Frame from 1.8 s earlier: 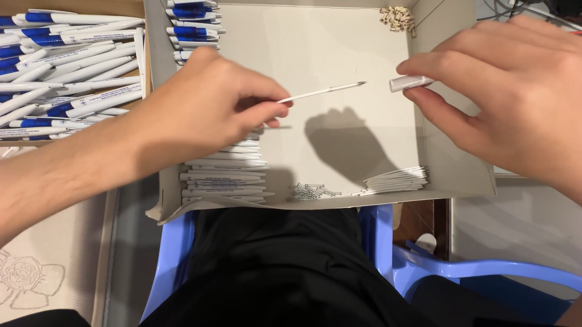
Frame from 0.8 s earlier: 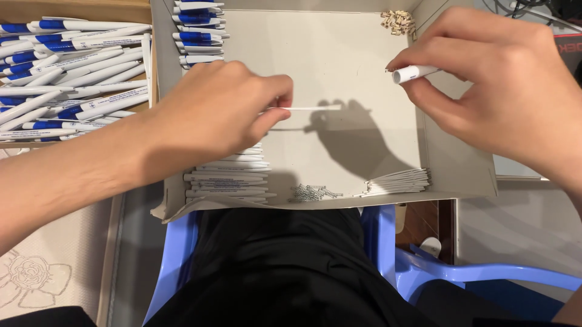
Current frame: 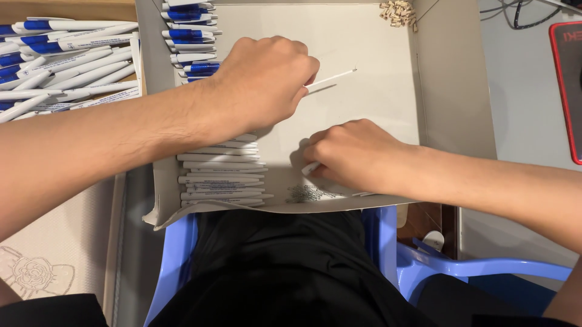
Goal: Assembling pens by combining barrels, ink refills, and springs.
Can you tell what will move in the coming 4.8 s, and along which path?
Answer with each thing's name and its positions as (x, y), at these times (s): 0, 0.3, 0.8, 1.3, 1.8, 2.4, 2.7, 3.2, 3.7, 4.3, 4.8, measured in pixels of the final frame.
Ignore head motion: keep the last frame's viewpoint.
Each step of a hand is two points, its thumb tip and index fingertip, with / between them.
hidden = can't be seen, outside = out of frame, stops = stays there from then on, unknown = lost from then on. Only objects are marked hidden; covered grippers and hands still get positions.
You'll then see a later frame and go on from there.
white pen barrel: (314, 168) (316, 182) (355, 147) (365, 112) (366, 77) (309, 112) (233, 110) (229, 112) stops
thin white ink refill: (326, 80) (333, 86) (366, 131) (397, 176) (401, 172) hidden hidden hidden hidden hidden hidden
small metal spring: (305, 150) (308, 187) hidden hidden hidden hidden hidden hidden hidden hidden hidden
left hand: (297, 85)/(296, 85) (306, 94)/(307, 91) (358, 125)/(354, 132) (367, 159)/(368, 150) (347, 125)/(336, 125) (258, 109)/(265, 108) (158, 103)/(165, 115) (153, 105)/(164, 126) (163, 102)/(178, 126) (96, 63)/(85, 61) (96, 108)/(94, 96)
right hand: (321, 169)/(328, 169) (333, 178)/(323, 191) (369, 152)/(344, 150) (370, 124)/(369, 116) (400, 87)/(368, 65) (323, 131)/(321, 109) (341, 140)/(325, 110) (349, 148)/(331, 117) (350, 146)/(334, 117) (367, 127)/(351, 115) (369, 121)/(363, 122)

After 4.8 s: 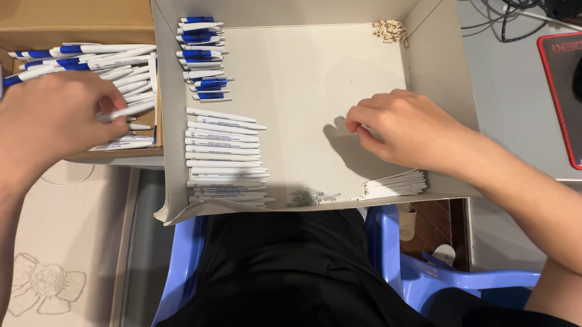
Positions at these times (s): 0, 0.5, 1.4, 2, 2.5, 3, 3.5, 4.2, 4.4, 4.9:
white pen barrel with blue print: (125, 111) (182, 111) (328, 111) (332, 111) (334, 112) (330, 112) (335, 108) (339, 109) (341, 108) (344, 110)
blue pen top with white clip: hidden hidden (279, 111) (282, 110) (285, 109) (285, 113) (287, 107) (287, 110) (288, 108) (292, 110)
right hand: (363, 129)/(358, 130) (355, 114)/(350, 113) (348, 114)/(346, 114) (348, 117)/(349, 119) (344, 122)/(341, 109) (349, 114)/(349, 115) (353, 110)/(353, 116) (348, 115)/(352, 113) (348, 119)/(352, 110) (349, 118)/(351, 105)

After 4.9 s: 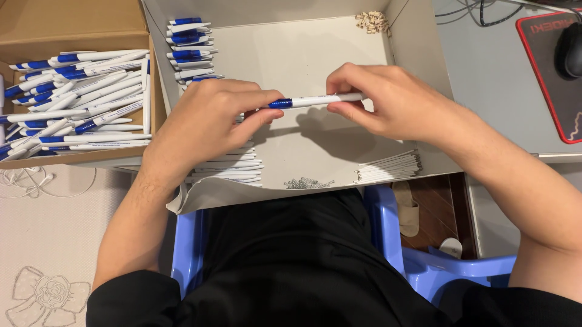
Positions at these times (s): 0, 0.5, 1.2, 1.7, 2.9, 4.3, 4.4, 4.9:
white pen barrel with blue print: (327, 99) (326, 102) (320, 105) (321, 106) (321, 107) (344, 94) (346, 92) hidden
blue pen top with white clip: (278, 104) (279, 107) (279, 109) (281, 110) (283, 109) (280, 97) (280, 94) (268, 81)
small beige click piece: hidden hidden hidden hidden hidden (302, 103) (300, 101) (296, 79)
left hand: (278, 114)/(278, 107) (279, 116)/(283, 111) (278, 117)/(282, 114) (280, 119)/(286, 113) (280, 118)/(290, 110) (271, 103)/(285, 93) (270, 101)/(284, 92) (269, 96)/(262, 82)
right hand: (334, 108)/(335, 96) (333, 110)/(331, 97) (331, 107)/(324, 103) (330, 109)/(331, 111) (327, 111)/(318, 104) (341, 100)/(330, 95) (342, 100)/(332, 93) (353, 73)/(360, 95)

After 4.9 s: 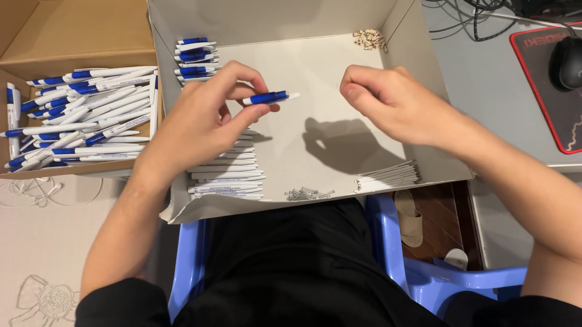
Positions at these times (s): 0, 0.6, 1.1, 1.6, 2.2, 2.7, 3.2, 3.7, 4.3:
white pen barrel with blue print: hidden hidden (350, 84) hidden hidden (353, 65) (343, 95) (323, 112) (316, 120)
blue pen top with white clip: (267, 97) (287, 96) (227, 56) (197, 44) stops
small beige click piece: (295, 94) (303, 111) (317, 84) (355, 40) (362, 39) hidden hidden hidden hidden
left hand: (269, 111)/(263, 98) (283, 99)/(288, 88) (221, 65)/(219, 46) (186, 57)/(177, 51) (206, 54)/(200, 55) unknown
right hand: (348, 88)/(356, 109) (306, 103)/(301, 122) (320, 84)/(319, 96) (372, 32)/(376, 39) (399, 27)/(386, 38) (347, 69)/(352, 66) (333, 100)/(336, 102) (316, 125)/(300, 109) (318, 129)/(313, 127)

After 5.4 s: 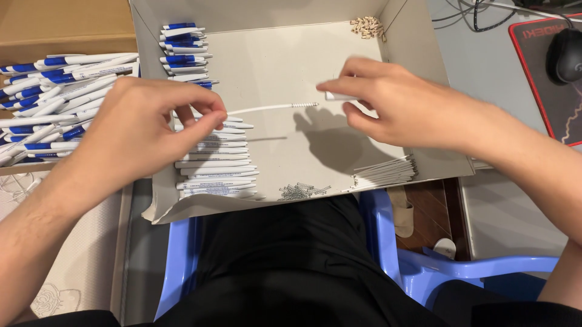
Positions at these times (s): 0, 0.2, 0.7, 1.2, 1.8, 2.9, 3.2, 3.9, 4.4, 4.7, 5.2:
white pen barrel with blue print: (344, 96) (318, 100) (194, 114) (185, 114) (208, 120) stops
thin white ink refill: (268, 107) (258, 89) (237, 45) (238, 48) (231, 50) (262, 71) (292, 96) (316, 106) (336, 102) (353, 133) (368, 163)
small metal spring: (303, 104) (291, 83) (270, 35) (273, 38) (265, 40) (338, 72) (297, 105) (313, 113) (300, 155) (294, 173) (294, 185)
left hand: (214, 115)/(218, 123) (200, 101)/(203, 106) (177, 63)/(174, 73) (176, 64)/(176, 75) (170, 63)/(167, 78) (233, 76)/(229, 81) (288, 99)/(282, 97) (316, 109)/(303, 105) (284, 148)/(281, 155) (280, 168)/(276, 166) (286, 181)/(286, 176)
right hand: (349, 109)/(319, 89) (340, 106)/(306, 93) (217, 112)/(212, 126) (203, 124)/(205, 130) (247, 102)/(244, 102) (341, 71)/(343, 86) (301, 110)/(299, 105) (314, 113)/(317, 115) (359, 109)/(344, 111) (372, 128)/(365, 131) (382, 154)/(384, 150)

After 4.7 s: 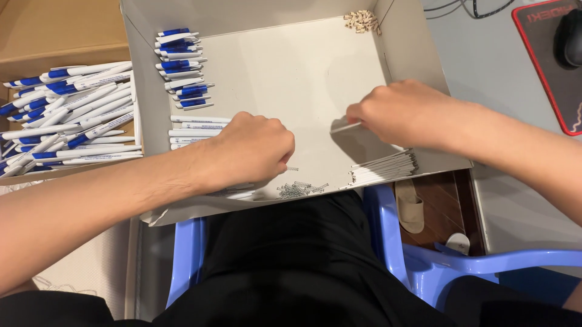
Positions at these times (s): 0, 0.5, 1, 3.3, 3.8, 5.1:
thin white ink refill: (349, 126) (367, 156) (375, 164) hidden hidden hidden
white and blue pen: hidden hidden hidden (209, 40) (284, 97) (288, 106)
left hand: (277, 165)/(274, 163) (283, 177)/(284, 172) (290, 172)/(296, 172) (166, 60)/(166, 55) (263, 114)/(260, 97) (264, 120)/(254, 107)
right hand: (368, 120)/(362, 123) (381, 146)/(383, 142) (378, 156)/(375, 158) (323, 67)/(313, 24) (315, 96)/(314, 96) (318, 106)/(322, 107)

